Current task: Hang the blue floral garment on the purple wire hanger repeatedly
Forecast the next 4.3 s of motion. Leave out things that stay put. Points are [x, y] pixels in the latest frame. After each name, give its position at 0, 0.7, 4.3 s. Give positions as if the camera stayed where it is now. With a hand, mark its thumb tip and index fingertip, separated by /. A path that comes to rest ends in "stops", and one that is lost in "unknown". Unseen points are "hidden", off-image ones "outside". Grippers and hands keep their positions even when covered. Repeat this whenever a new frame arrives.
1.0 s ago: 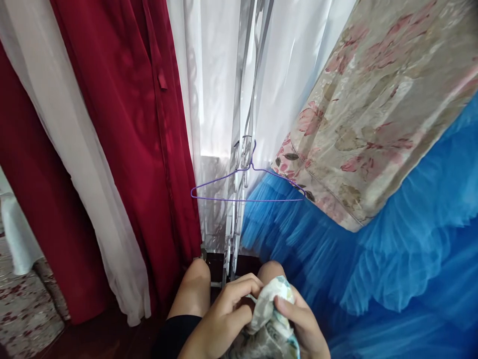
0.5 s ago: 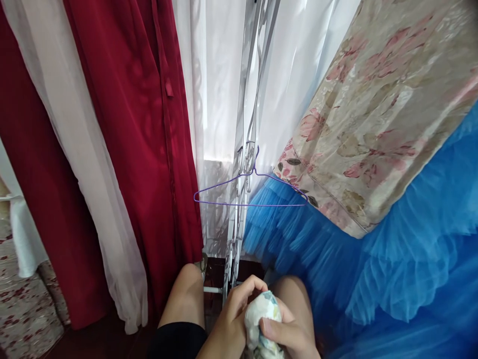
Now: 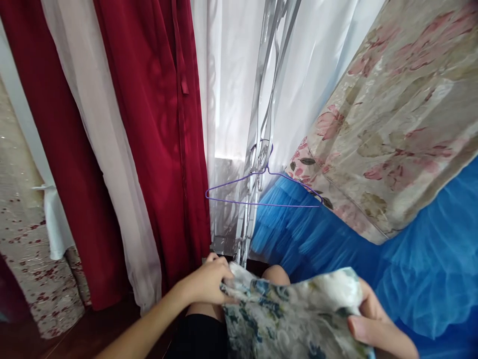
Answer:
blue floral garment: [291, 319] [240, 240] [230, 259]
left hand: [240, 307]/[229, 298] [223, 187]/[227, 185] [191, 252]/[209, 245]
right hand: [336, 309]/[325, 291] [285, 216]/[278, 214] [249, 267]/[249, 277]

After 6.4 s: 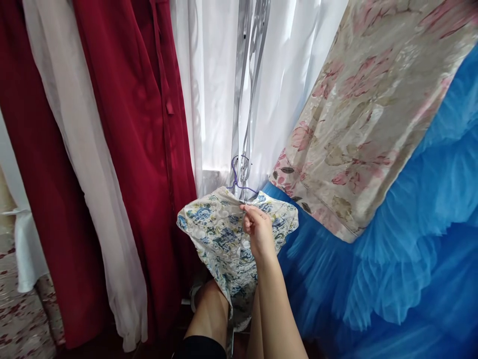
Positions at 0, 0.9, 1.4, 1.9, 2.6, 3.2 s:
blue floral garment: [232, 244] [234, 250] [233, 251] [263, 291] [266, 295] [239, 258]
right hand: [245, 205]/[241, 207] [238, 210]/[238, 216] [245, 245]/[246, 253] [234, 309]/[236, 276] [302, 231]/[313, 239] [269, 203]/[264, 201]

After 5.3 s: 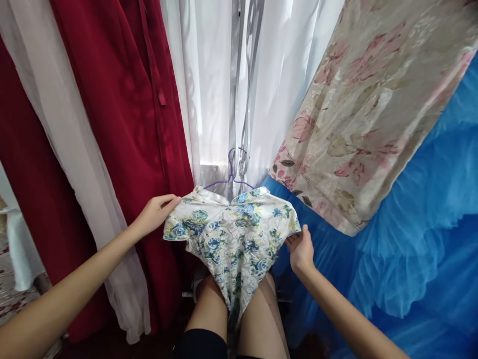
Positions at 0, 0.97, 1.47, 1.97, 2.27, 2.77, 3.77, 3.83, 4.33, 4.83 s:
blue floral garment: [233, 244] [225, 253] [220, 259] [227, 251] [226, 257] [226, 263] [239, 251] [239, 252] [240, 253] [242, 248]
purple wire hanger: [232, 186] [248, 197] [259, 204] [237, 182] [237, 197] [247, 192] stops
right hand: [298, 221]/[283, 224] [233, 290]/[231, 238] [265, 256]/[280, 206] [263, 220]/[259, 177] [263, 227]/[255, 196] [244, 275]/[248, 290] [253, 290]/[256, 305] [254, 290]/[256, 305] [260, 292]/[256, 307] [256, 300]/[259, 323]

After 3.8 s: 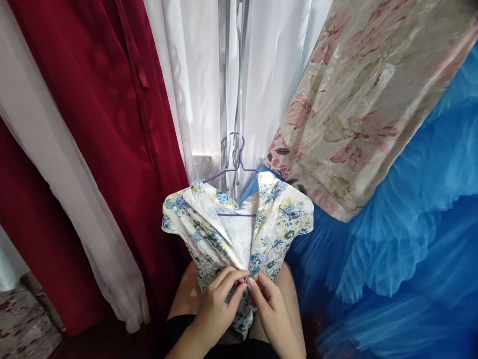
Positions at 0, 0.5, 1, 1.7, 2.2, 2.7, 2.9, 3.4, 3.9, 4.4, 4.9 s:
blue floral garment: [233, 244] [234, 245] [236, 240] [237, 245] [235, 245] [231, 247] [230, 246] [227, 227] [230, 238] [230, 239] [228, 245]
left hand: [242, 285]/[250, 276] [251, 288]/[257, 282] [243, 267]/[255, 268] [228, 177]/[237, 176] [235, 196]/[232, 189] [235, 198]/[238, 198] [236, 194]/[237, 199] [199, 158]/[199, 162] [190, 180]/[190, 184] [162, 192]/[161, 194] [162, 205]/[161, 207]
right hand: [248, 281]/[251, 295] [254, 283]/[251, 297] [251, 290]/[254, 312] unknown

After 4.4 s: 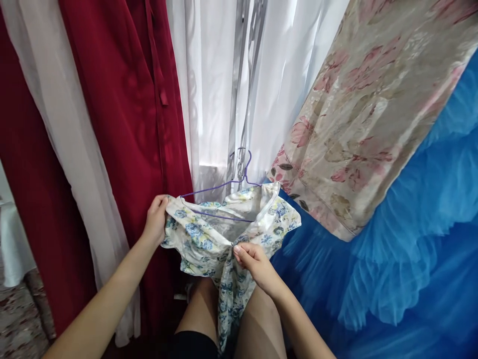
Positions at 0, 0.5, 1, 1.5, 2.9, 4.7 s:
blue floral garment: [232, 249] [230, 256] [234, 262] [242, 278] [221, 276] [234, 256]
left hand: [170, 199]/[168, 201] [169, 211]/[167, 213] [188, 241]/[186, 249] [228, 261]/[225, 267] [174, 229]/[175, 228] [178, 206]/[183, 209]
right hand: [234, 247]/[241, 265] [239, 251]/[241, 266] [240, 264]/[240, 279] [256, 275]/[259, 293] [265, 232]/[257, 218] [303, 212]/[281, 221]

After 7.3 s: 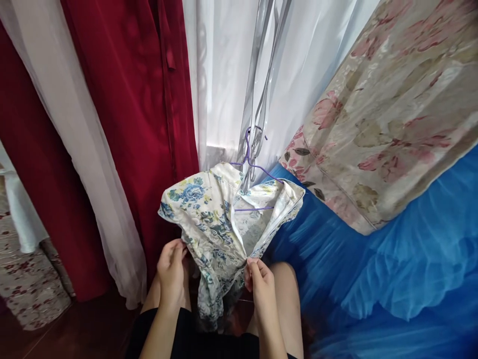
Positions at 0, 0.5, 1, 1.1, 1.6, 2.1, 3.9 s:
blue floral garment: [228, 229] [235, 224] [234, 232] [232, 235] [238, 244] [231, 235] [290, 238]
left hand: [186, 244]/[184, 242] [239, 268]/[241, 266] [239, 272]/[239, 282] [242, 279]/[241, 289] [237, 215]/[241, 203] [216, 168]/[216, 171] [250, 249]/[242, 246]
right hand: [248, 256]/[250, 275] [238, 264]/[243, 284] [243, 248]/[249, 270] [245, 217]/[251, 235] [255, 194]/[258, 207] [237, 205]/[242, 215] [321, 186]/[321, 189]

